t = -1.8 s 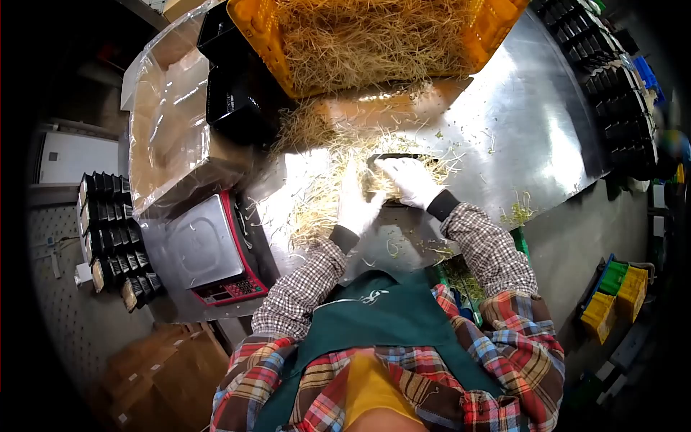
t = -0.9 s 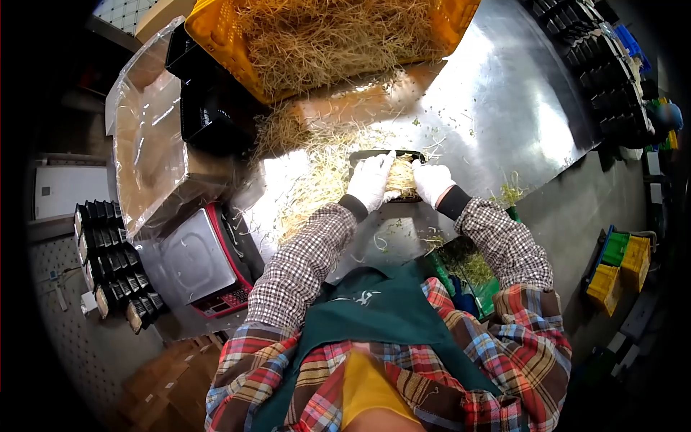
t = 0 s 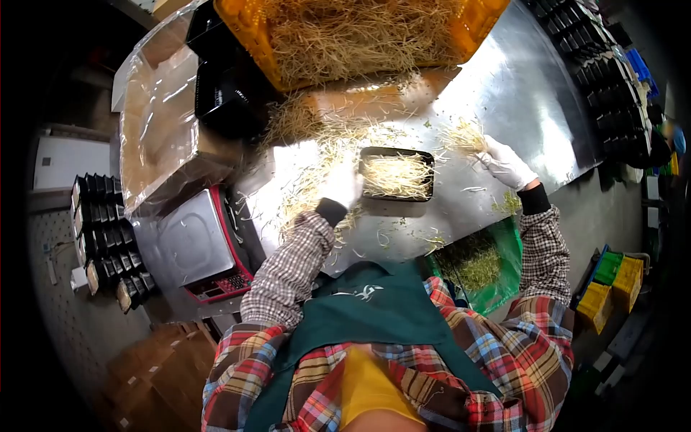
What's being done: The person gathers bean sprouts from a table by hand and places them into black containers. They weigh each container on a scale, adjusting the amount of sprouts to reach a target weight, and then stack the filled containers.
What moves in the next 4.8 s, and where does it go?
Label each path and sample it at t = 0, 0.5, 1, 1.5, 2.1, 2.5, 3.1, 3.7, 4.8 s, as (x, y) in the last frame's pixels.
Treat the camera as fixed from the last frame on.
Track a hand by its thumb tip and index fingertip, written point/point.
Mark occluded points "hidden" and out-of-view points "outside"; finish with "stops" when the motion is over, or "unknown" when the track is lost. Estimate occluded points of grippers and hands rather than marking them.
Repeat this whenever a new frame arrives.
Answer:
black plastic tray: (396, 174) (287, 198) (184, 245) stops
black plastic tray: hidden hidden (234, 91) (236, 88) (265, 97) (305, 146) (247, 257) (255, 195) (256, 177)
bundle of bean sprouts: (395, 175) (290, 198) (183, 246) stops
handful of bean sprouts: (464, 138) (371, 92) (301, 106) (309, 107) (316, 77) (297, 147) (249, 256) (255, 194) (260, 178)
bundle of bean sprouts: (306, 200) (306, 200) (306, 200) (306, 200) (306, 200) (306, 200) (306, 200) (306, 200) (326, 202)
left hand: (357, 175)/(350, 159) (247, 214)/(247, 202) (154, 252)/(145, 242) (209, 91)/(201, 95) (231, 110)/(217, 103) (273, 160)/(263, 154) (243, 278)/(238, 272) (247, 214)/(245, 213) (313, 242)/(301, 208)
right hand: (477, 150)/(471, 133) (375, 111)/(372, 110) (283, 127)/(310, 96) (310, 112)/(309, 98) (308, 93)/(303, 66) (361, 115)/(355, 111) (262, 177)/(256, 166) (314, 141)/(306, 131) (367, 178)/(352, 164)

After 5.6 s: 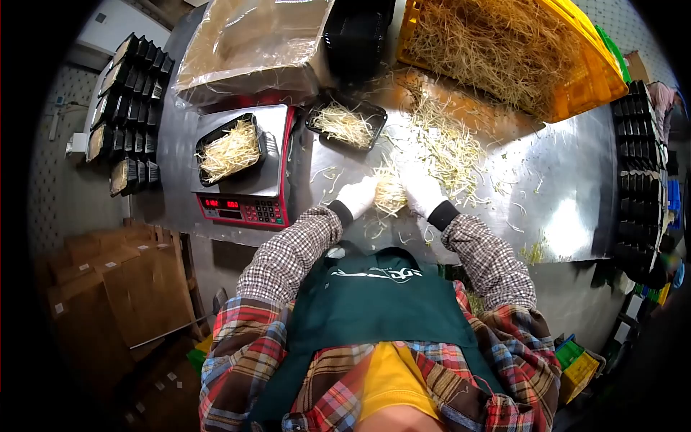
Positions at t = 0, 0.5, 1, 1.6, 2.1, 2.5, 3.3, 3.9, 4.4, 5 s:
black plastic tray: (230, 150) (230, 150) (230, 150) (236, 146) (234, 150) (248, 150) stops
bundle of bean sprouts: (390, 189) (394, 185) (365, 181) (363, 168) (203, 151) (211, 152) (231, 146) (243, 146) (221, 145) (205, 155)
left hand: (373, 189)/(377, 182) (360, 210)/(370, 176) (370, 197)/(370, 192) (213, 157)/(206, 136) (190, 149)/(196, 126) (233, 156)/(231, 124) (241, 166)/(233, 121) (238, 154)/(236, 123) (235, 157)/(231, 126) (203, 172)/(194, 123)
right hand: (406, 185)/(404, 179) (408, 186)/(411, 160) (375, 202)/(381, 156) (387, 184)/(389, 145) (251, 149)/(226, 116) (234, 144)/(227, 126) (258, 138)/(262, 134) (327, 110)/(328, 108) (228, 162)/(221, 117) (237, 173)/(231, 122)

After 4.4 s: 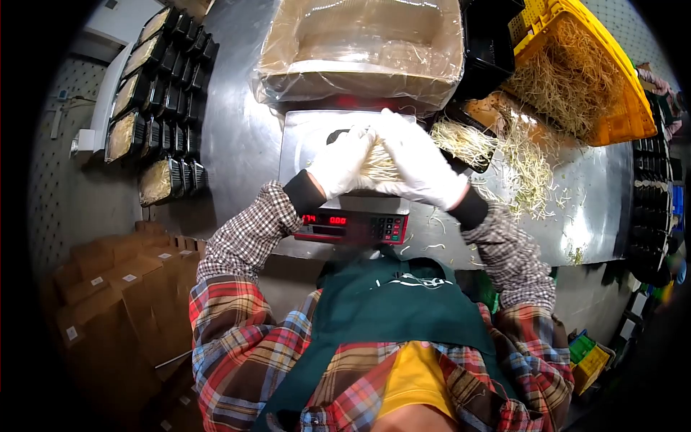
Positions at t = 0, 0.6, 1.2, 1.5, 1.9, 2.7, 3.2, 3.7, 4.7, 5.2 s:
bundle of bean sprouts: (377, 160) (359, 171) (375, 172) (387, 167) (380, 170) (390, 165) (391, 171) (370, 173) (386, 169) (382, 168)
left hand: (373, 172)/(374, 136) (348, 190)/(342, 126) (374, 159)/(379, 146) (385, 184)/(380, 144) (353, 189)/(361, 141) (384, 174)/(383, 134) (383, 172)/(380, 139) (322, 158)/(325, 136) (375, 177)/(377, 141) (370, 178)/(372, 142)
right hand: (381, 181)/(382, 126) (389, 193)/(393, 134) (394, 171)/(378, 149) (423, 172)/(413, 159) (482, 158)/(488, 119) (418, 171)/(416, 156) (478, 168)/(487, 129) (393, 202)/(400, 145) (406, 179)/(395, 166) (404, 179)/(406, 136)

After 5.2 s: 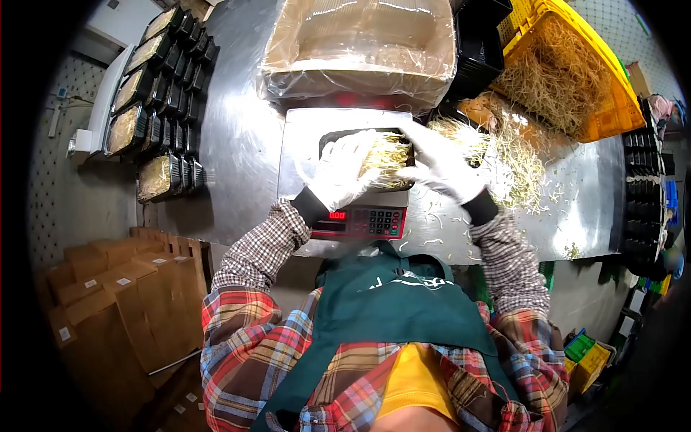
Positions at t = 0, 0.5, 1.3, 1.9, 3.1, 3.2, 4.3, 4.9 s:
clear plastic lid: hidden hidden hidden (339, 19) (252, 137) (265, 139) (370, 158) (372, 162)
left hand: (370, 168)/(372, 134) (365, 168)/(368, 132) (363, 170)/(359, 133) (324, 37)/(324, 24) (212, 176)/(224, 164) (218, 176)/(230, 165) (367, 147)/(358, 124) (362, 148)/(356, 125)
right hand: (404, 167)/(405, 125) (452, 144)/(448, 134) (382, 174)/(381, 135) (444, 144)/(446, 122) (419, 171)/(413, 150) (418, 173)/(417, 162) (401, 131)/(403, 129) (401, 158)/(412, 149)

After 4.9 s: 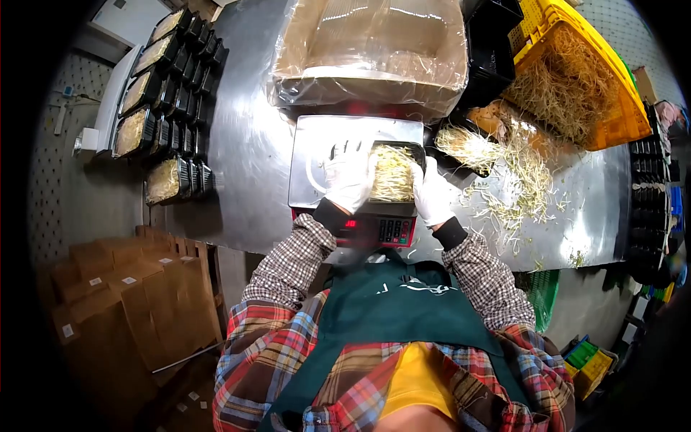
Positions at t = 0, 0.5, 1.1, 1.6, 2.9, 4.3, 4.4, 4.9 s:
black plastic tray: (383, 173) (373, 176) (156, 177) (162, 174) hidden hidden hidden hidden
black plastic tray: (466, 147) (466, 147) (466, 147) (463, 151) (323, 158) (333, 158) stops
clear plastic lid: (383, 172) (372, 173) (155, 174) (156, 173) hidden hidden hidden hidden
handful of bean sprouts: (466, 147) (466, 147) (466, 147) (465, 146) (309, 151) (340, 155) stops
bundle of bean sprouts: (389, 173) (366, 179) (151, 179) (155, 173) hidden hidden hidden hidden
handful of bean sprouts: hidden hidden hidden hidden (526, 174) (513, 171) (517, 177) (510, 196)
left hand: (373, 158)/(368, 135) (332, 177)/(331, 171) (135, 198)/(136, 195) (148, 171)/(144, 177) (283, 165)/(287, 160) (515, 172)/(521, 159) (518, 183)/(525, 171) (510, 202)/(515, 184)
right hand: (413, 168)/(423, 160) (413, 166)/(420, 153) (337, 193)/(335, 168) (473, 176)/(477, 168) (546, 192)/(566, 191) (534, 186)/(536, 164) (539, 191)/(538, 172) (527, 217)/(534, 192)

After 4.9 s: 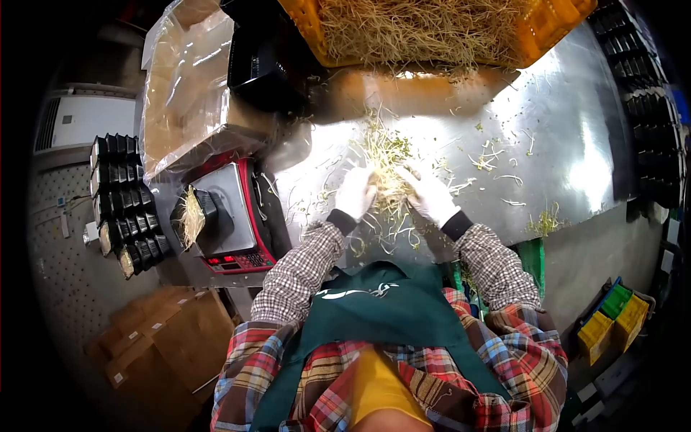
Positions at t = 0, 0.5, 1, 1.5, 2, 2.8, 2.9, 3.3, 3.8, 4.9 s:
black plastic tray: hidden hidden hidden hidden (252, 62) (199, 69) (219, 62) (230, 44) (336, 178) (181, 226)
handful of bean sprouts: (387, 178) (374, 196) (381, 206) (383, 217) (399, 193) (451, 175) (448, 168) (443, 171) (422, 185) (188, 221)
left hand: (376, 190)/(373, 167) (361, 205)/(348, 165) (370, 212)/(368, 193) (361, 242)/(350, 207) (314, 144)/(312, 139) (244, 101)/(233, 94) (248, 99)/(239, 92) (234, 63)/(236, 52) (347, 216)/(353, 210) (184, 259)/(178, 247)
right hand: (409, 200)/(399, 168) (382, 206)/(368, 179) (388, 214)/(381, 185) (404, 252)/(405, 203) (396, 203)/(392, 187) (450, 184)/(442, 165) (447, 177)/(441, 160) (440, 179)/(433, 157) (410, 204)/(396, 181) (294, 245)/(290, 238)

